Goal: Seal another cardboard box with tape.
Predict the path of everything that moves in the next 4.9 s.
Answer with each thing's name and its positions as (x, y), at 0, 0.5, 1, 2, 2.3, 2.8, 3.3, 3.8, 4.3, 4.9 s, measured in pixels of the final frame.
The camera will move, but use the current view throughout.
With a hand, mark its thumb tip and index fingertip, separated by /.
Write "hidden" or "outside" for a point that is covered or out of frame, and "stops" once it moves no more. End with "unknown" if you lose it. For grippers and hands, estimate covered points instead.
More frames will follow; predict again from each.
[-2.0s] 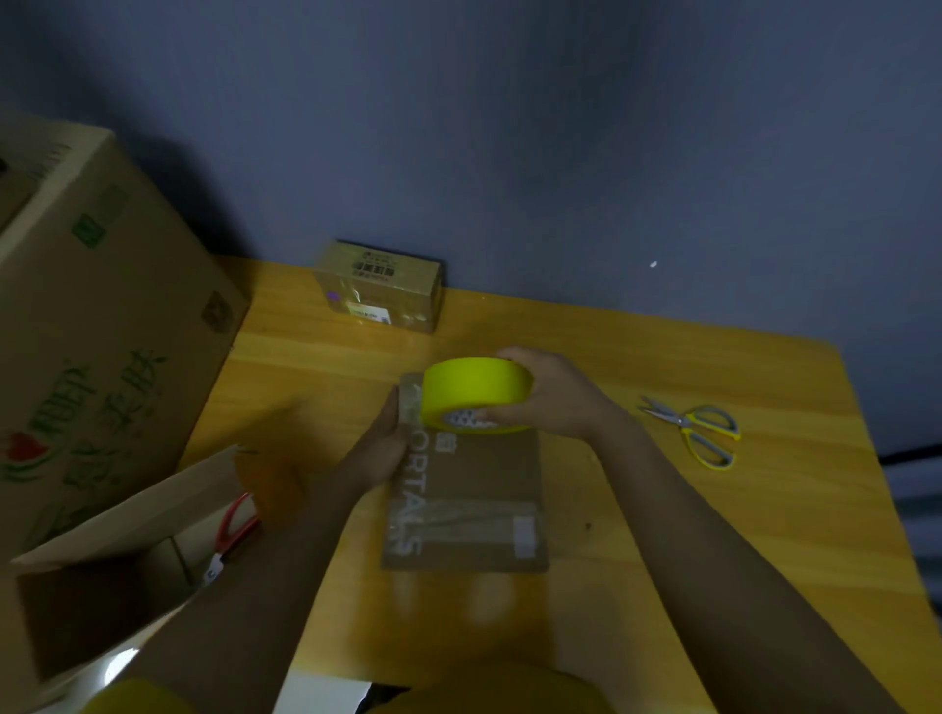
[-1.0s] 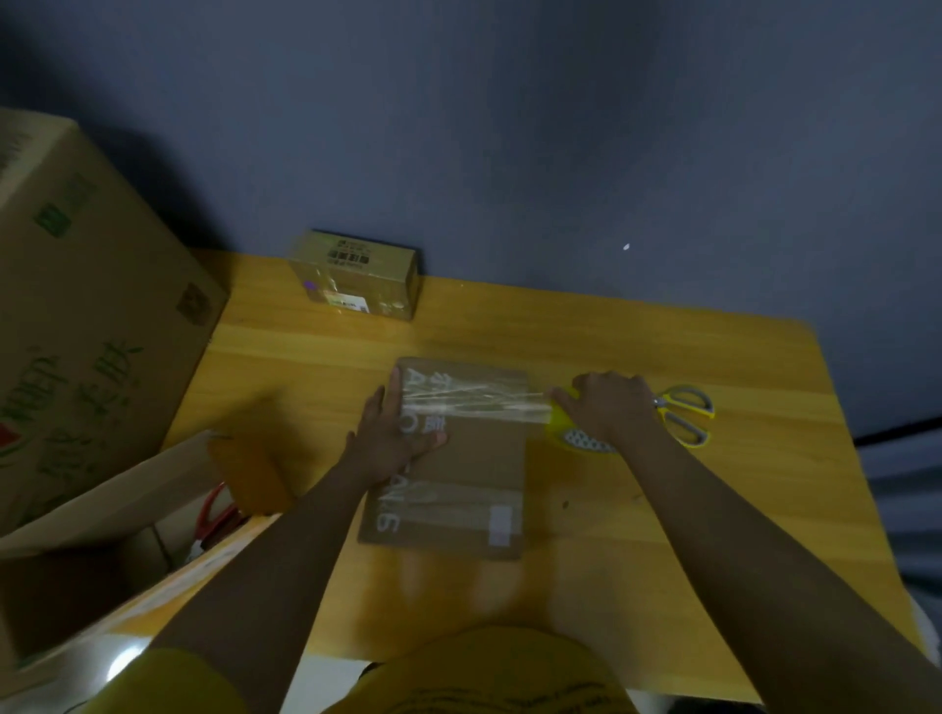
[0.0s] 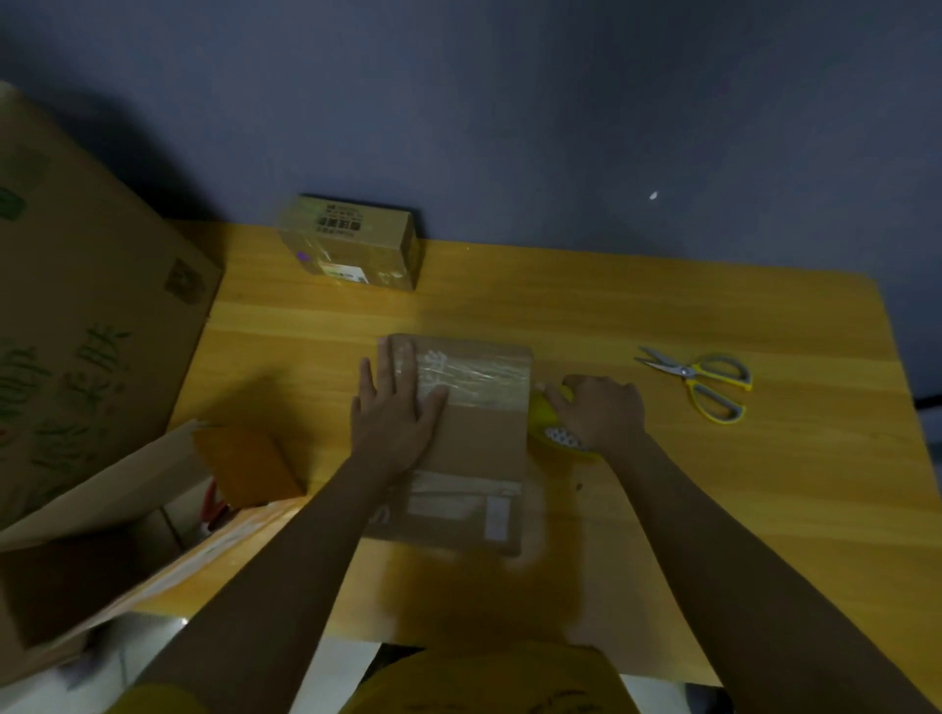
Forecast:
yellow tape roll: (556, 424) (580, 422) (580, 422) (545, 467) (519, 463) stops
AMORTALS cardboard box: (449, 443) (449, 443) (449, 443) (466, 347) (491, 343) stops
yellow-handled scissors: (699, 380) (699, 380) (692, 376) (593, 440) (571, 452) (602, 469) (625, 481) (615, 463) (600, 446) (600, 439)
left hand: (440, 389)/(406, 342) (527, 378)/(526, 338) (568, 364)/(567, 343) (507, 410)/(560, 344) (496, 389)/(526, 335) (537, 443)/(529, 426) (529, 453)/(524, 439) (527, 456)/(518, 440) stops
right hand: (541, 381)/(565, 379) (677, 400)/(676, 382) (697, 387)/(719, 365) (547, 449)/(565, 460) (521, 457)/(539, 463) (563, 485)/(598, 485) (596, 511)/(631, 476) (589, 485)/(616, 456) (575, 471)/(606, 444) (582, 460)/(624, 435)

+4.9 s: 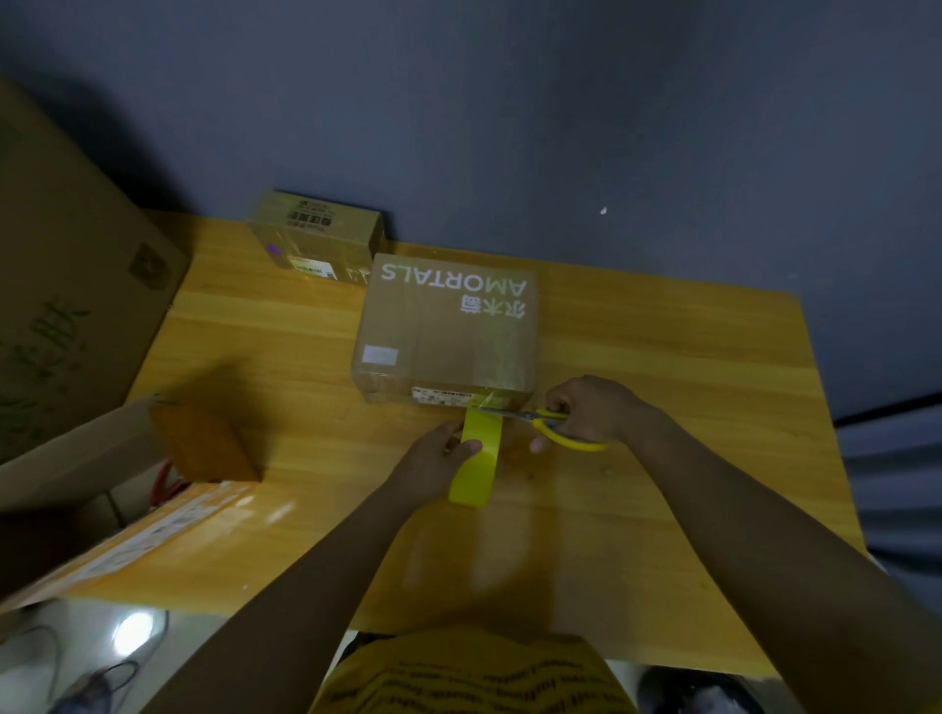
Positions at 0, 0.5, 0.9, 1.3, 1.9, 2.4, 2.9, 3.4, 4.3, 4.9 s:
yellow tape roll: (475, 456) (476, 456) (476, 456) (476, 455) (474, 454) (472, 464) (469, 474) (469, 477) (466, 476) (500, 483)
yellow-handled scissors: (545, 421) (566, 442) (559, 477) stops
left hand: (476, 437)/(470, 420) (476, 437)/(469, 421) (478, 438)/(473, 424) (481, 441)/(465, 446) (495, 378)/(500, 333) (495, 381)/(499, 332) (475, 423)/(475, 415) (463, 432)/(465, 435) (470, 441)/(466, 424) (480, 432)/(486, 421)
right hand: (530, 443)/(569, 421) (541, 458)/(564, 439) (557, 481)/(575, 501) (486, 425)/(493, 419) (486, 416)/(486, 404) (484, 427)/(478, 416) (482, 446)/(496, 434) (483, 447)/(491, 435) (473, 465)/(480, 446) (489, 472)/(505, 442)

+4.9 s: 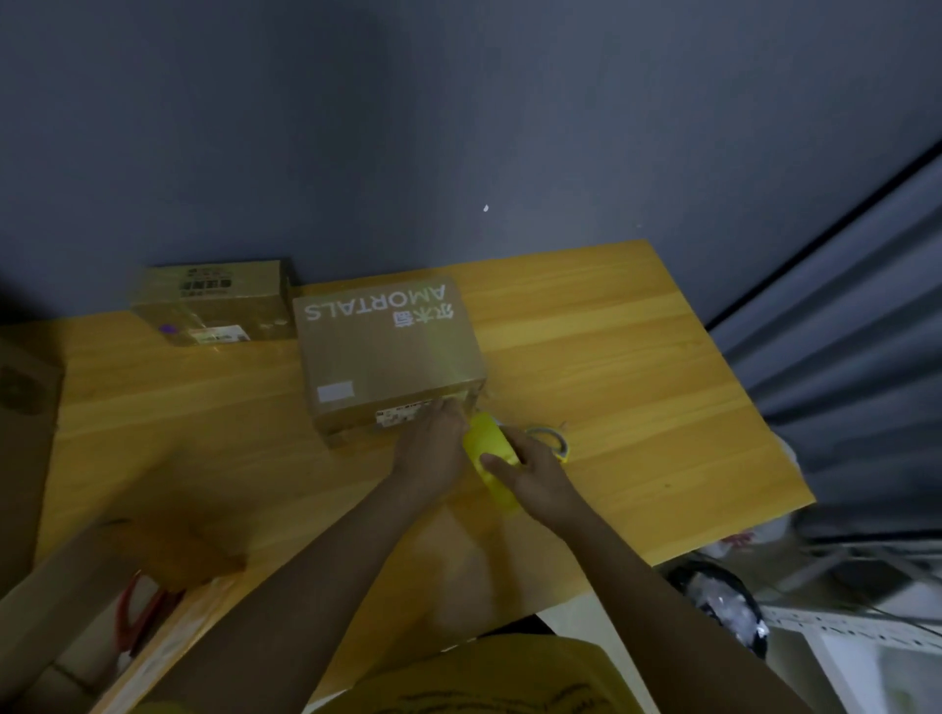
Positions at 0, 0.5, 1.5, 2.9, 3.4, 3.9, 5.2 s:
yellow tape roll: (495, 459) (623, 387) (658, 333) (651, 339) stops
left hand: (457, 426)/(457, 415) (572, 337)/(574, 341) (597, 327)/(589, 339) (346, 380)/(309, 360) (378, 416)/(339, 356) (377, 414)/(339, 356) (373, 353)/(346, 321)
right hand: (480, 455)/(482, 426) (592, 363)/(607, 360) (616, 336)/(629, 313) (453, 401)/(454, 334) (442, 323)/(435, 345) (415, 378)/(419, 354) (393, 335)/(401, 300)

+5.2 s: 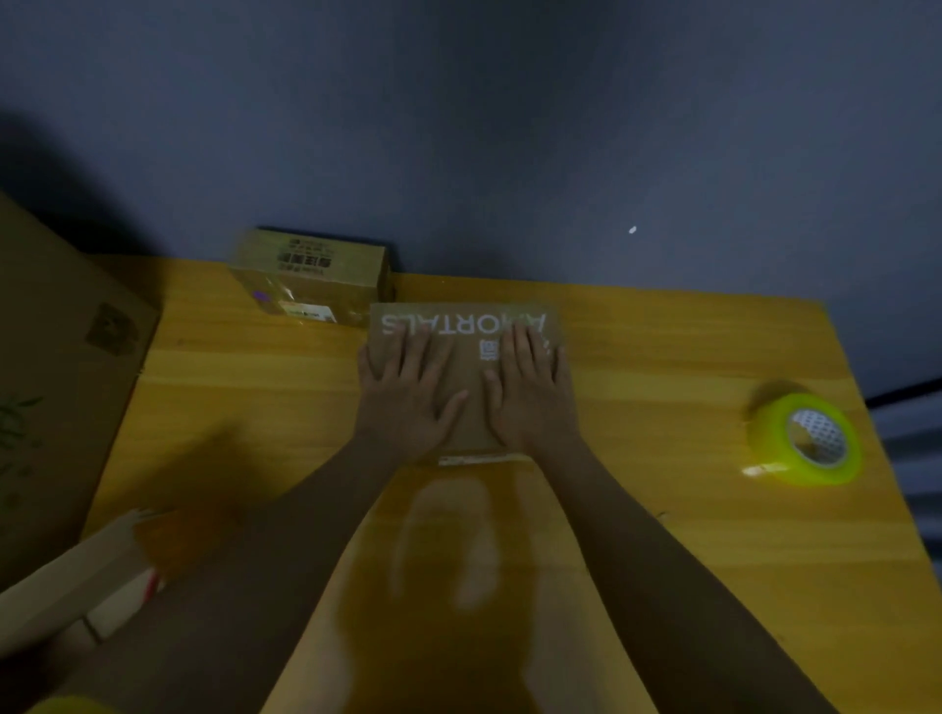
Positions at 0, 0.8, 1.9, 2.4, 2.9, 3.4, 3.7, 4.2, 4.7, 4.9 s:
AMORTALS cardboard box: (467, 383) (467, 383) (476, 391) (478, 389) (477, 499) (463, 531) (465, 535) (462, 513) stops
left hand: (465, 390)/(442, 338) (461, 379)/(447, 333) (469, 375)/(461, 321) (464, 371)/(459, 321) (488, 492)/(455, 409) (495, 547)/(491, 463) (498, 496)/(472, 434) (468, 525)/(458, 457) (466, 511)/(455, 450) (467, 505)/(458, 446)
right hand: (491, 369)/(511, 327) (516, 442)/(522, 403) (503, 408)/(527, 354) (508, 378)/(527, 329) (523, 446)/(534, 409) (525, 546)/(540, 514) (523, 564)/(527, 527) (491, 535)/(508, 480) (504, 511)/(524, 457) (545, 529)/(547, 486)

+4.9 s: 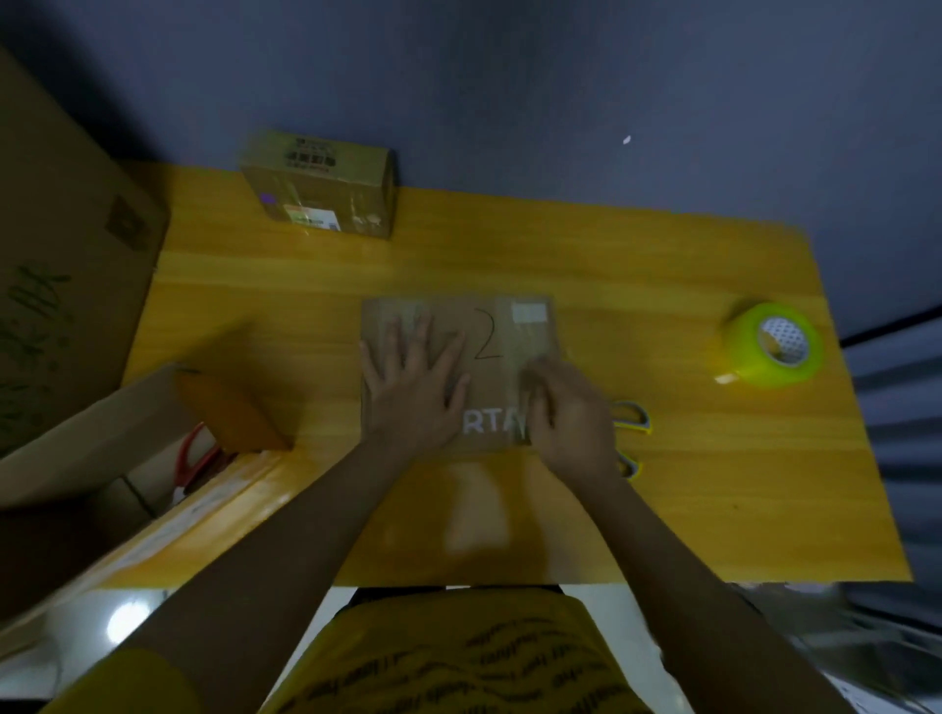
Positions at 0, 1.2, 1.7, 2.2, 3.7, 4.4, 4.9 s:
yellow tape roll: (774, 345) (774, 345) (774, 345) (774, 345) (792, 334) (843, 319) (716, 290)
AMORTALS cardboard box: (462, 372) (451, 300) (445, 297) (448, 341) (461, 359) stops
left hand: (466, 373)/(458, 325) (433, 275)/(424, 227) (343, 267)/(341, 266) (377, 310)/(345, 317) (722, 335)/(719, 324) (759, 299)/(757, 294) (625, 261)/(627, 264)
right hand: (534, 392)/(537, 361) (477, 307)/(503, 268) (490, 338)/(546, 273) (474, 256)/(484, 220) (779, 362)/(766, 336) (816, 344)/(816, 315) (699, 311)/(699, 283)

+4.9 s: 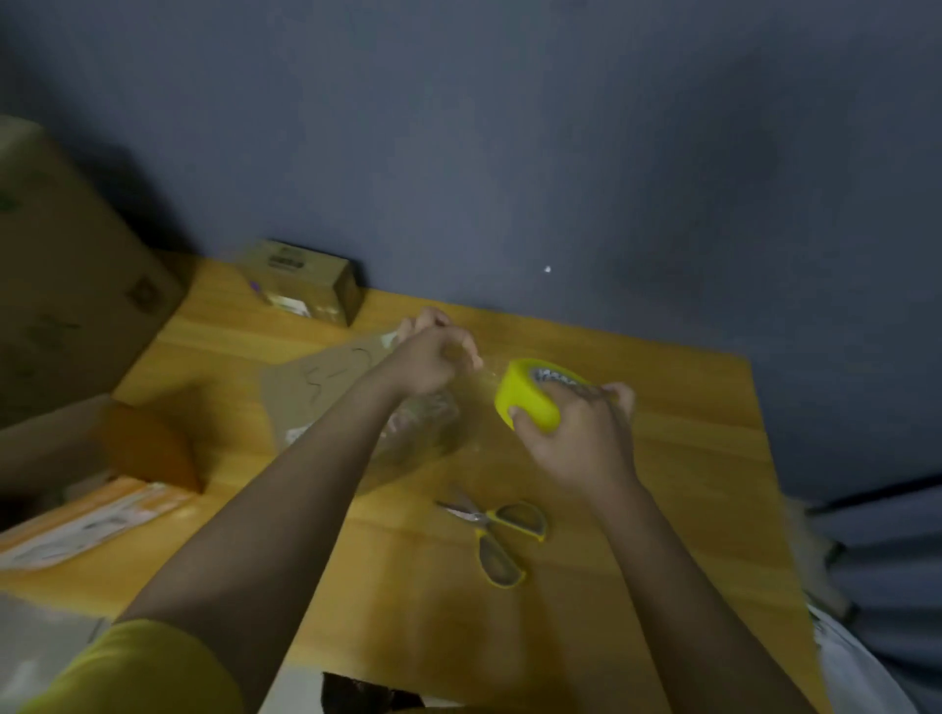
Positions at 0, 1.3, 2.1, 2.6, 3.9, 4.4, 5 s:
yellow tape roll: (546, 395) (331, 399) (340, 407) (380, 405) (329, 515) (354, 556) (362, 545)
left hand: (476, 360)/(476, 363) (319, 391)/(313, 403) (311, 356)/(301, 366) (315, 349)/(316, 358) (270, 369)/(267, 379) (270, 377)/(270, 386) (269, 393)/(275, 401)
right hand: (517, 409)/(537, 387) (330, 355)/(366, 376) (360, 366)/(415, 402) (400, 347)/(452, 394) (303, 452)/(415, 458) (363, 466)/(420, 530) (363, 481)/(423, 544)

